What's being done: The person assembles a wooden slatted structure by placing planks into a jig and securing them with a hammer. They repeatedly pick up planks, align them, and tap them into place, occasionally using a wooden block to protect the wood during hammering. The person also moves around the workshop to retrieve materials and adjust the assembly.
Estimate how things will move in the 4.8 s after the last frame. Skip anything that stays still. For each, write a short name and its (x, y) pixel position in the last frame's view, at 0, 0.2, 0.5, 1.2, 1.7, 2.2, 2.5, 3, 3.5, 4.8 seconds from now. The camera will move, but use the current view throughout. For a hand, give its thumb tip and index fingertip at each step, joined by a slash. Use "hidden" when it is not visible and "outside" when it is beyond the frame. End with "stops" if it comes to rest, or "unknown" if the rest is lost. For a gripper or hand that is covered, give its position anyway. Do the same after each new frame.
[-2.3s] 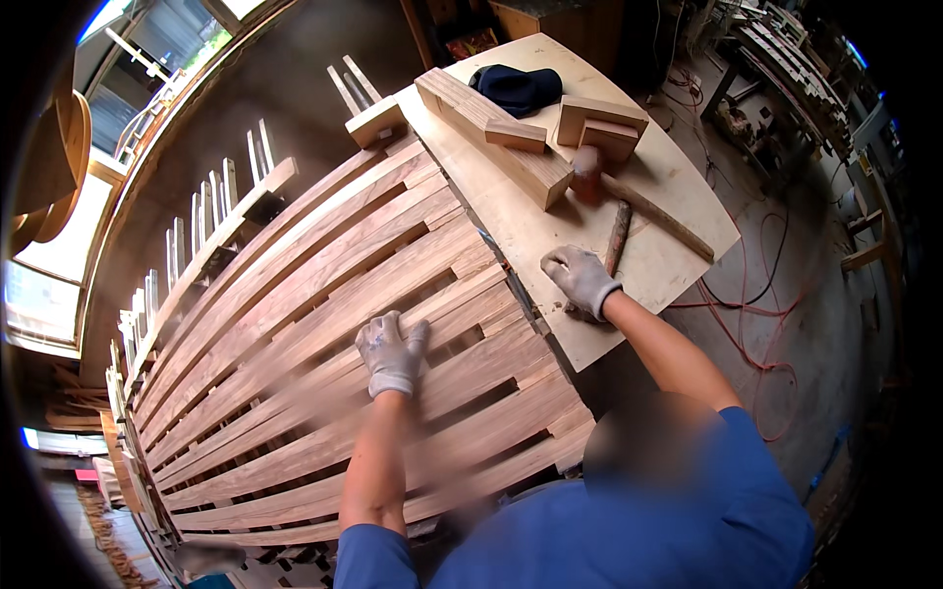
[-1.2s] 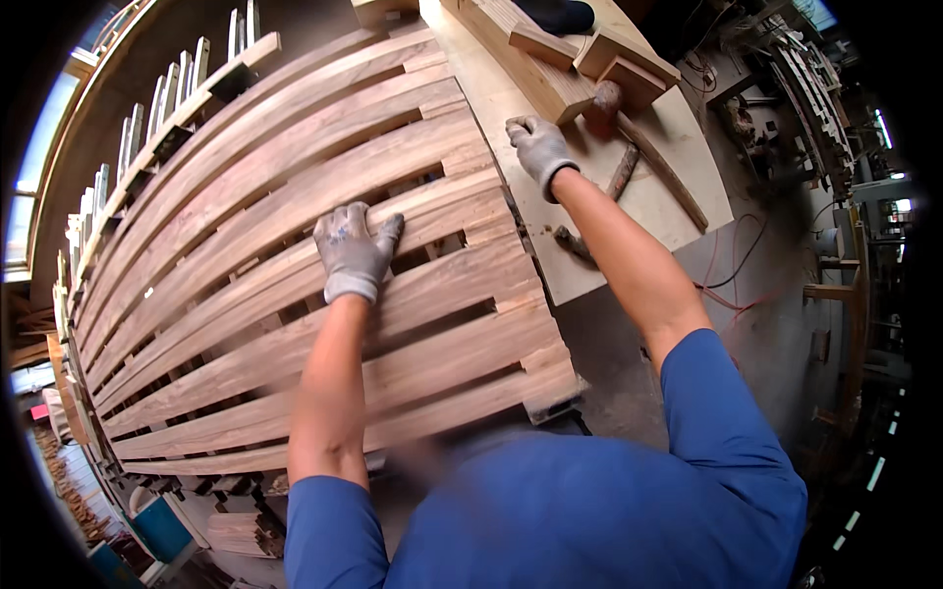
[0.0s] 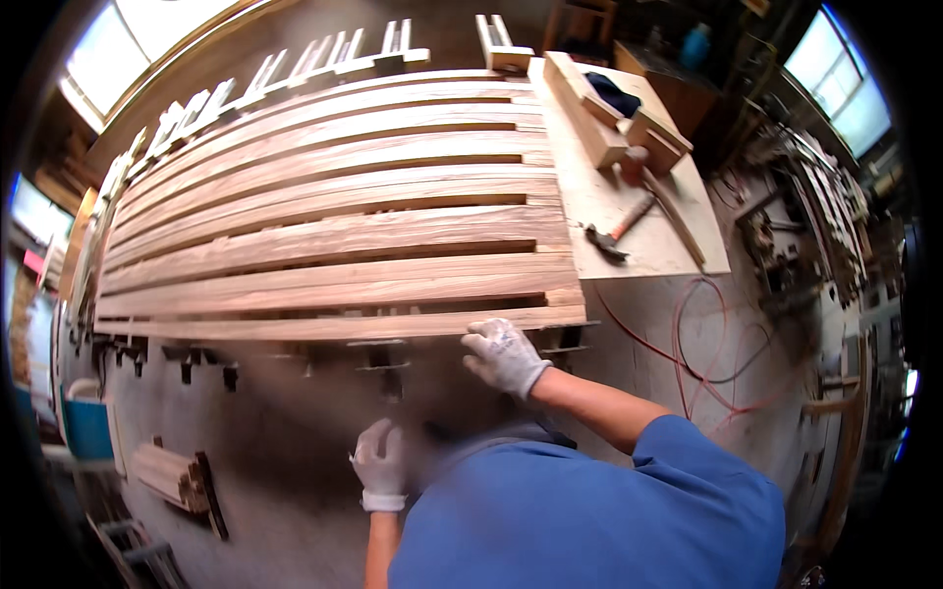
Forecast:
claw hammer with wooden handle: (625, 225) (625, 225) (625, 225) (636, 229) (650, 256) (605, 261) (599, 265) (601, 248) (610, 242) (624, 252)
left hand: (397, 433)/(388, 423) (396, 442)/(390, 432) (414, 437)/(409, 426) (448, 459)/(438, 448) (480, 301)/(458, 260) (493, 254)/(460, 224) stops
right hand: (468, 364)/(469, 343) (482, 362)/(486, 334) (491, 373)/(496, 344) (615, 238)/(622, 231) (620, 266)/(628, 256) (605, 272)/(616, 273) (590, 270)/(603, 267) (593, 257)/(607, 257) (604, 249)/(615, 252) (586, 322)/(578, 328)

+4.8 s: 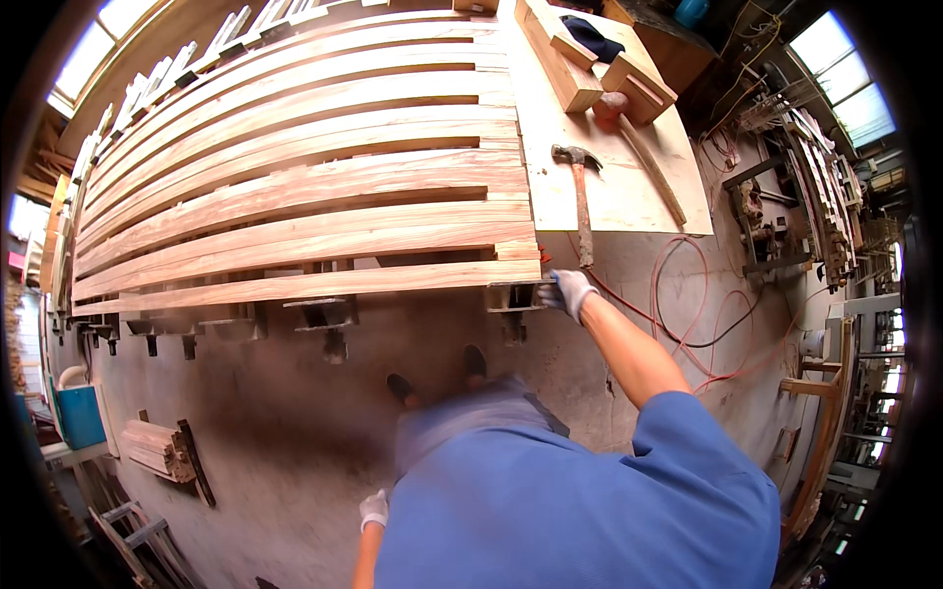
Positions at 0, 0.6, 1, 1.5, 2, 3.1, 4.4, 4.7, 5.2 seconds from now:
left hand: (384, 489)/(384, 493) (394, 468)/(394, 466) (390, 463)/(392, 461) (398, 474)/(400, 475) (356, 491)/(358, 488) (271, 470)/(278, 469) (89, 359)/(91, 357) (62, 300)/(62, 296) (74, 283)/(73, 268)
right hand: (551, 272)/(542, 278) (534, 254)/(536, 257) (535, 255)/(535, 260) (553, 405)/(552, 402) (376, 364)/(383, 360) (126, 413)/(133, 412) (91, 297)/(91, 275) (93, 298)/(94, 276) (84, 302)/(87, 293)

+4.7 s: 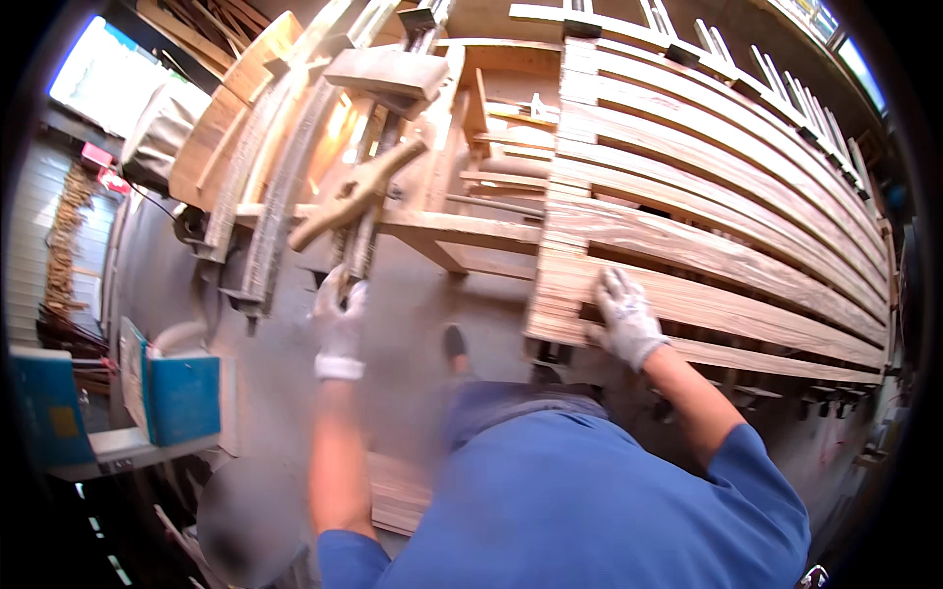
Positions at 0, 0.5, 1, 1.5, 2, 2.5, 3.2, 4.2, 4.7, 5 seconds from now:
wooden clamp wrench with central hole: (355, 193) (373, 186) (420, 246) (488, 431) (534, 419) (527, 406) (542, 402) (537, 408) (541, 397) (561, 387)
left hand: (362, 286)/(342, 270) (341, 237)/(330, 199) (364, 252)/(380, 209) (486, 373)/(533, 382) (605, 245)/(621, 207) (608, 255)/(626, 214) (611, 260)/(626, 218) stops
right hand: (592, 331)/(600, 283) (609, 346)/(623, 325) (534, 392)/(583, 373) (476, 455)/(515, 462) (481, 406)/(479, 407) (505, 399)/(495, 394) (536, 402)/(516, 405) (550, 413)/(513, 415) (559, 387)/(523, 394) (565, 428)/(536, 410)

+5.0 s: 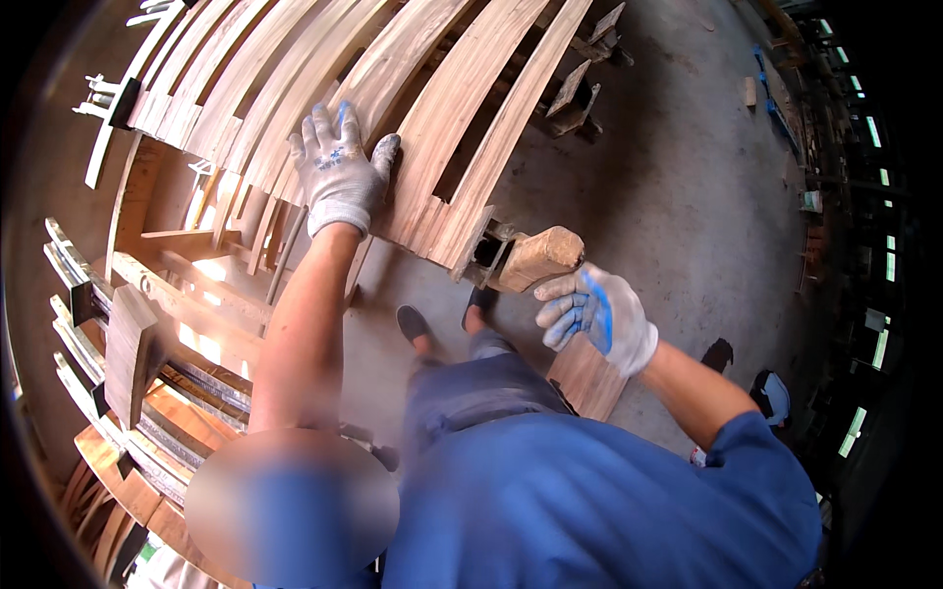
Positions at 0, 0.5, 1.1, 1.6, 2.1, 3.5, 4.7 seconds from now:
wooden clamp wrench with central hole: (530, 261) (513, 279) (510, 259) (510, 267) (509, 277) (522, 256) (511, 276)
right hand: (578, 265)/(544, 290) (509, 241)/(498, 226) (541, 225)/(527, 194) (479, 357)/(458, 338) (538, 213)/(518, 194) (475, 328)/(465, 316) (477, 325)/(474, 315)

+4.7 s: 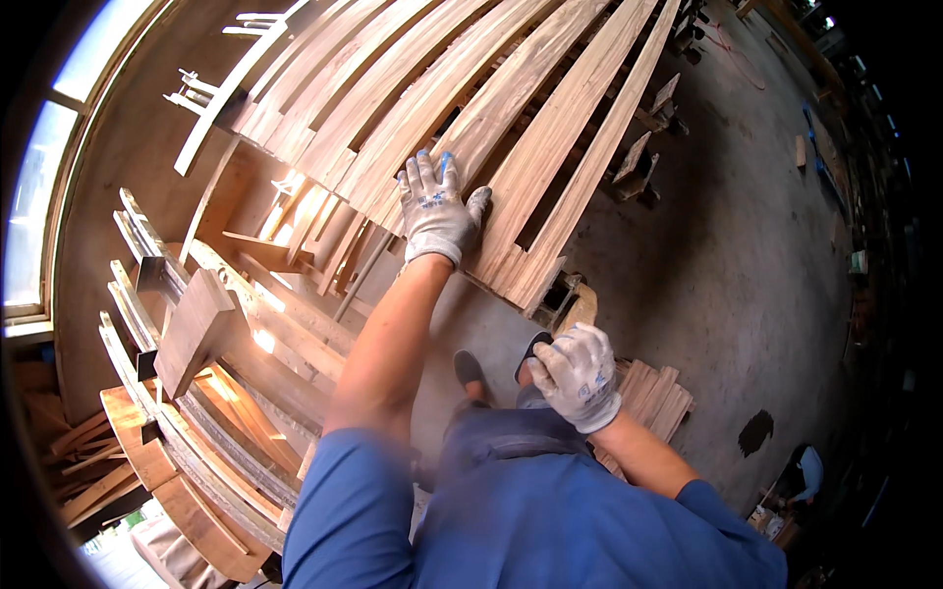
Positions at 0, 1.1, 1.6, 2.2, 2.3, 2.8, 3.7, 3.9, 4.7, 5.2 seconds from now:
wooden clamp wrench with central hole: (576, 317) (580, 314) (574, 323) (570, 319) (573, 315) (577, 308) (562, 312) (565, 300) hidden hidden
right hand: (542, 357)/(542, 346) (606, 211)/(611, 219) (589, 221)/(593, 233) (562, 241)/(574, 231) (570, 237)/(581, 234) (573, 239)/(581, 233) (545, 261)/(545, 272) (566, 265)/(564, 274) (631, 418)/(636, 415) (722, 284)/(719, 290)

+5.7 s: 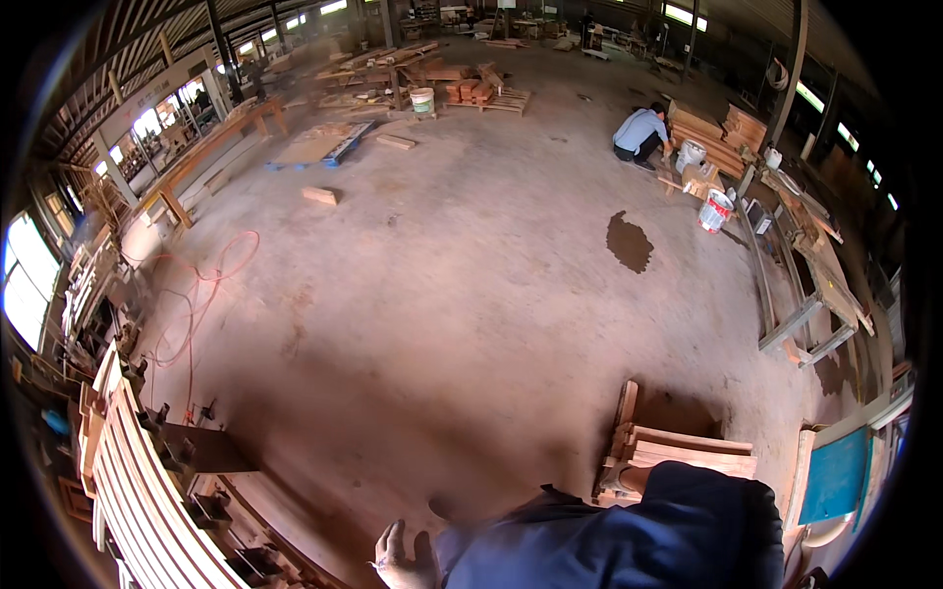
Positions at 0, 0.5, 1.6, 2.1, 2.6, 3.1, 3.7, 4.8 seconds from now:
claw hammer with wooden handle: hidden hidden (117, 389) (117, 389) (118, 390) (99, 390) (140, 404) (442, 535)
left hand: (423, 533)/(403, 522) (322, 447)/(309, 434) (194, 367)/(186, 367) (178, 401)/(173, 409) (188, 387)/(189, 400) (312, 349)/(322, 351) (330, 374)/(340, 377) (390, 404)/(390, 401)
right hand: (598, 487)/(606, 483) (510, 440)/(524, 447) (331, 333)/(336, 334) (208, 344)/(213, 345) (151, 388)/(152, 382) (118, 400)/(120, 396) (174, 435)/(180, 427) (451, 529)/(442, 535)

